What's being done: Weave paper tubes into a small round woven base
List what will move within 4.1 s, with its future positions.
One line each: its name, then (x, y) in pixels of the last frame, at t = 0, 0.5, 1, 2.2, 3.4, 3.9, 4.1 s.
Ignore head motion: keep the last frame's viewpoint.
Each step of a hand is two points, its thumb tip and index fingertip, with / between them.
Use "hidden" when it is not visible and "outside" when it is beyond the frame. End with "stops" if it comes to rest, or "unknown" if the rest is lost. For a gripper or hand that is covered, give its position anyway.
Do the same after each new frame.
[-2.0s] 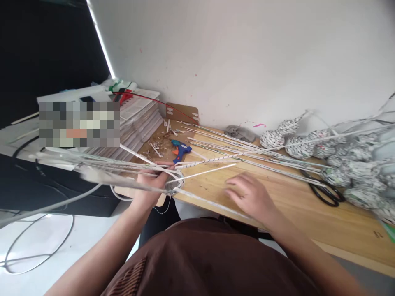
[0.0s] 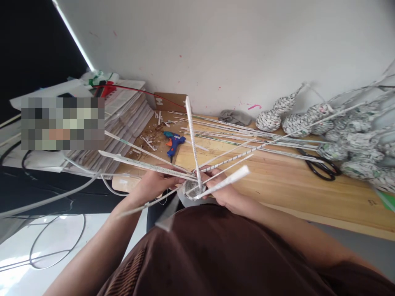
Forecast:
woven paper base with long tube spokes: (193, 189) (192, 190) (192, 191) (196, 184) (200, 187) stops
left hand: (185, 181)/(187, 176) (186, 178)/(192, 172) (186, 176)/(190, 175) (190, 175)/(193, 174) (193, 176)/(197, 177) (196, 177)/(199, 179) (198, 177)/(198, 179)
right hand: (194, 172)/(193, 176) (193, 172)/(193, 176) (192, 174)/(191, 177) (203, 181)/(198, 180) (205, 175)/(200, 175) (209, 179)/(206, 178) (210, 179)/(207, 178)

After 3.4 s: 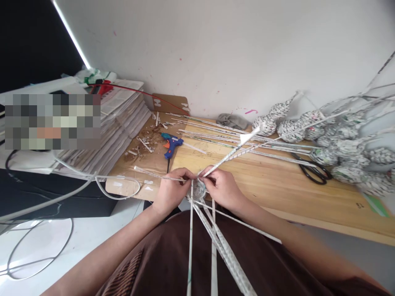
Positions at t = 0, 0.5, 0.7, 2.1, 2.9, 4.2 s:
left hand: (191, 180)/(195, 180) (194, 180)/(197, 182) (195, 181)/(196, 183) (197, 183)/(201, 184) (195, 181)/(195, 171) (198, 182)/(199, 186)
right hand: (202, 178)/(198, 178) (207, 182)/(204, 181) (207, 182)/(205, 181) (208, 194)/(205, 182) (206, 179)/(203, 177) (207, 184)/(206, 184)

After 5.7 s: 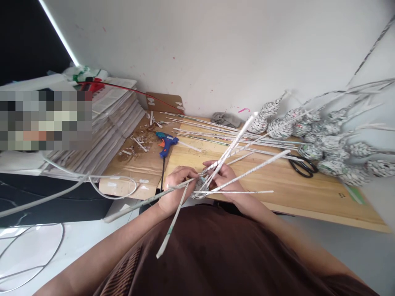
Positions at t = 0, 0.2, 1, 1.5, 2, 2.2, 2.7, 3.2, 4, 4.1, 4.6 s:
woven paper base with long tube spokes: (200, 187) (200, 188) (200, 188) (200, 190) (201, 188) (200, 188) (201, 187) (201, 187) (193, 190) (191, 191) (190, 189)
left hand: (196, 177)/(198, 179) (196, 177)/(197, 178) (196, 176)/(200, 175) (197, 177)/(202, 179) (194, 176)/(199, 176) (195, 176)/(200, 176) (194, 176)/(199, 176) (195, 177)/(201, 177) (186, 177)/(190, 179) (184, 178)/(188, 178) (182, 177)/(186, 179)

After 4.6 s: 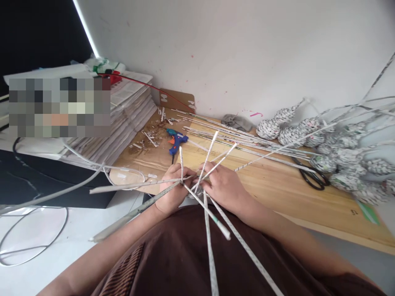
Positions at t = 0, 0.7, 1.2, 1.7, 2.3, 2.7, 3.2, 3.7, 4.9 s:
left hand: (191, 175)/(194, 178) (191, 173)/(192, 176) (192, 173)/(194, 174) (194, 173)/(197, 174) (191, 182)/(195, 173) (197, 176)/(198, 173) (192, 175)/(195, 176) (193, 176)/(195, 177) (200, 176)/(198, 180)
right hand: (199, 180)/(198, 172) (203, 178)/(198, 179) (204, 188)/(198, 177) (204, 182)/(201, 178) (202, 177)/(201, 180) (203, 179)/(201, 181) (203, 180)/(201, 180) (213, 170)/(207, 173) (204, 175)/(204, 177)

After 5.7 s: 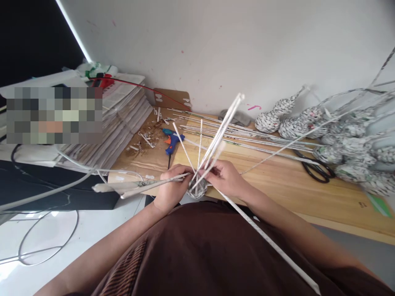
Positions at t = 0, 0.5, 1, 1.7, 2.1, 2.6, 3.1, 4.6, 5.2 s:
left hand: (192, 174)/(195, 175) (192, 174)/(198, 176) (194, 175)/(200, 177) (196, 176)/(198, 180) (193, 176)/(196, 177) (193, 173)/(195, 176) (190, 173)/(192, 174) (194, 176)/(194, 179) (196, 179)/(202, 180)
right hand: (198, 173)/(197, 174) (205, 162)/(204, 163) (200, 170)/(202, 168) (197, 177)/(194, 174) (206, 187)/(199, 181) (207, 176)/(209, 177) (211, 183)/(204, 179) (206, 172)/(206, 174) (210, 158)/(205, 159)

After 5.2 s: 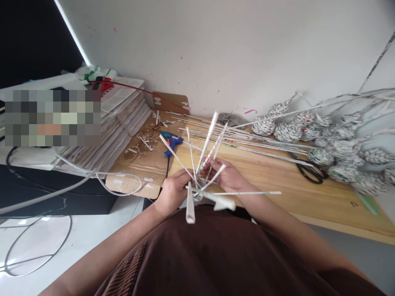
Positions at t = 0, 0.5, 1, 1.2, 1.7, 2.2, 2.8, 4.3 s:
left hand: (195, 181)/(201, 182) (195, 183)/(200, 180) (194, 180)/(197, 178) (193, 180)/(195, 178) (193, 178)/(198, 176) (193, 179)/(195, 180) (191, 178)/(195, 183) (191, 171)/(193, 166)
right hand: (209, 160)/(203, 161) (204, 174)/(201, 167) (207, 174)/(213, 178) (208, 178)/(210, 184) (210, 178)/(210, 177) (202, 185)/(194, 179) (199, 183)/(195, 182) (201, 172)/(198, 170)

